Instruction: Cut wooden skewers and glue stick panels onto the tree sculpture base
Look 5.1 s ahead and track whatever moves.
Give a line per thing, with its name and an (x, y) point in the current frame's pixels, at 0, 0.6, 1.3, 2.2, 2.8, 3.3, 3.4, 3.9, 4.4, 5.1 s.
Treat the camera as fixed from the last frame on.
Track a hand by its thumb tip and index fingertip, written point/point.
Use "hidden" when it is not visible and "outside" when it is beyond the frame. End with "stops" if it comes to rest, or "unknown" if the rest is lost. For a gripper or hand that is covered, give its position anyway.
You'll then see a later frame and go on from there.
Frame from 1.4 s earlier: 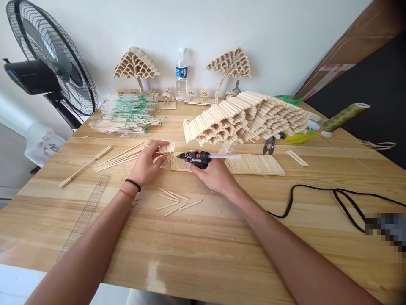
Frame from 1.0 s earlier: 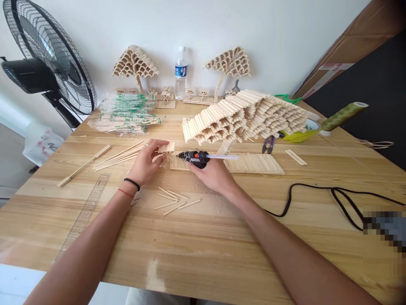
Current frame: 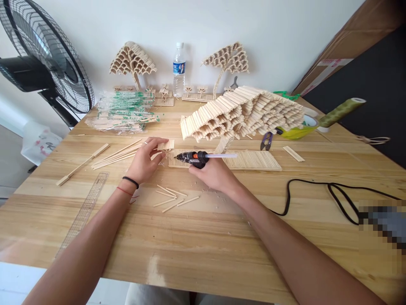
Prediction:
black hot glue gun: (195, 158) (198, 160) (203, 158) (204, 157) (204, 157) (204, 157) (205, 157) (205, 158) (213, 159) (217, 159)
miniature wooden stick tree: (166, 147) (170, 147) (176, 147) (178, 149) (177, 149) (177, 149) (177, 149) (176, 148) stops
left hand: (166, 154)/(170, 143) (168, 152)/(172, 142) (171, 152)/(176, 142) (175, 156)/(179, 142) (175, 156)/(177, 143) (174, 156)/(176, 143) (174, 156)/(176, 143) (174, 158)/(171, 137) (173, 158)/(172, 140) (174, 158)/(172, 141)
right hand: (190, 164)/(185, 160) (191, 167)/(187, 163) (195, 166)/(190, 162) (197, 166)/(192, 163) (198, 166)/(197, 165) (198, 166)/(197, 165) (198, 166)/(198, 166) (199, 165)/(195, 162) (205, 164)/(206, 165) (210, 164)/(213, 167)

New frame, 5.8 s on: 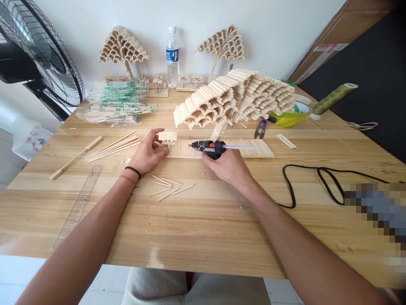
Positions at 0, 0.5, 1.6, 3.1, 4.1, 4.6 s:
black hot glue gun: (210, 148) (210, 148) (214, 149) (212, 156) (235, 151) (237, 151)
miniature wooden stick tree: hidden hidden hidden (161, 91) (191, 144) (188, 138)
left hand: (168, 150)/(164, 131) (167, 151)/(165, 132) (156, 150)/(161, 129) (169, 109)/(161, 92) (193, 150)/(195, 138) (187, 142)/(190, 129)
right hand: (205, 153)/(207, 156) (206, 155)/(211, 159) (209, 159)/(213, 161) (204, 165)/(205, 169) (230, 167)/(234, 167) (231, 167)/(236, 166)

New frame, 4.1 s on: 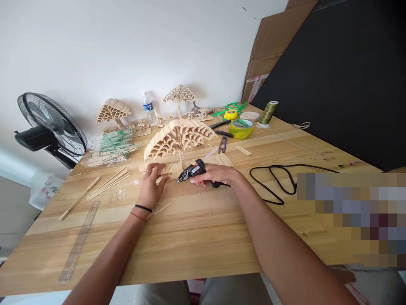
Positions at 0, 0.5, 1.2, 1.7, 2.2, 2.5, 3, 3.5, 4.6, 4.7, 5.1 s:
left hand: (167, 175)/(167, 166) (164, 170)/(164, 160) (164, 169)/(164, 160) (164, 169)/(165, 160) (163, 169)/(165, 160) (163, 168)/(165, 160) (163, 168)/(166, 160) (163, 169)/(166, 161) (162, 172)/(165, 163) stops

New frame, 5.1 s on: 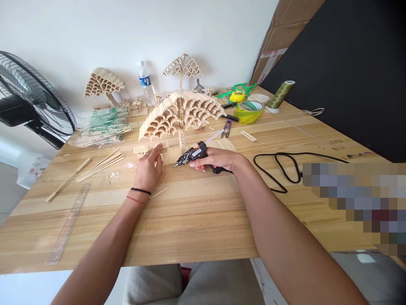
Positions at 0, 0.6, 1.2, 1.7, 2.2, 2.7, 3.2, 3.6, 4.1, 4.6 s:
left hand: (159, 157)/(163, 145) (163, 158)/(164, 144) (162, 158)/(164, 145) (163, 158)/(163, 144) (157, 158)/(157, 142) (128, 148)/(129, 148) (138, 150)/(142, 150) (144, 153)/(148, 148) (156, 159)/(162, 149) (159, 160)/(164, 147)

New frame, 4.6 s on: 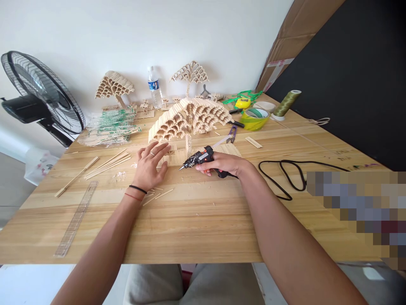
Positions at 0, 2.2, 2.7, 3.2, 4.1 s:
black hot glue gun: (200, 158) (226, 160) (228, 161) (242, 143) (228, 141)
right hand: (195, 170)/(204, 171) (225, 171)/(225, 173) (226, 171)/(226, 173) (233, 150)/(238, 155) (220, 149)/(221, 149)

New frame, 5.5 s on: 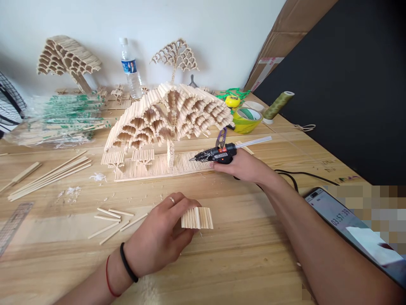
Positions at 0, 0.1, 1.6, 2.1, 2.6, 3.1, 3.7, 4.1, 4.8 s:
black hot glue gun: (216, 154) (217, 154) (221, 153) (220, 153) (220, 153) (221, 154) (222, 156) (222, 157) (227, 150)
miniature wooden stick tree: (197, 219) (197, 219) (195, 218) (196, 218) (196, 218) (195, 217) (196, 218) (196, 217) (184, 190)
left hand: (187, 227)/(203, 218) (187, 227)/(204, 218) (188, 226)/(201, 216) (188, 225)/(202, 216) (189, 226)/(202, 216) (189, 226)/(201, 216) (189, 225)/(201, 216) (188, 224)/(201, 216) (189, 201)/(189, 179)
right hand: (211, 165)/(215, 165) (211, 165)/(216, 165) (212, 163)/(211, 161) (212, 162)/(211, 161) (212, 163)/(212, 161) (214, 164)/(212, 163) (217, 166)/(212, 162) (218, 167)/(212, 163) (217, 160)/(212, 156)

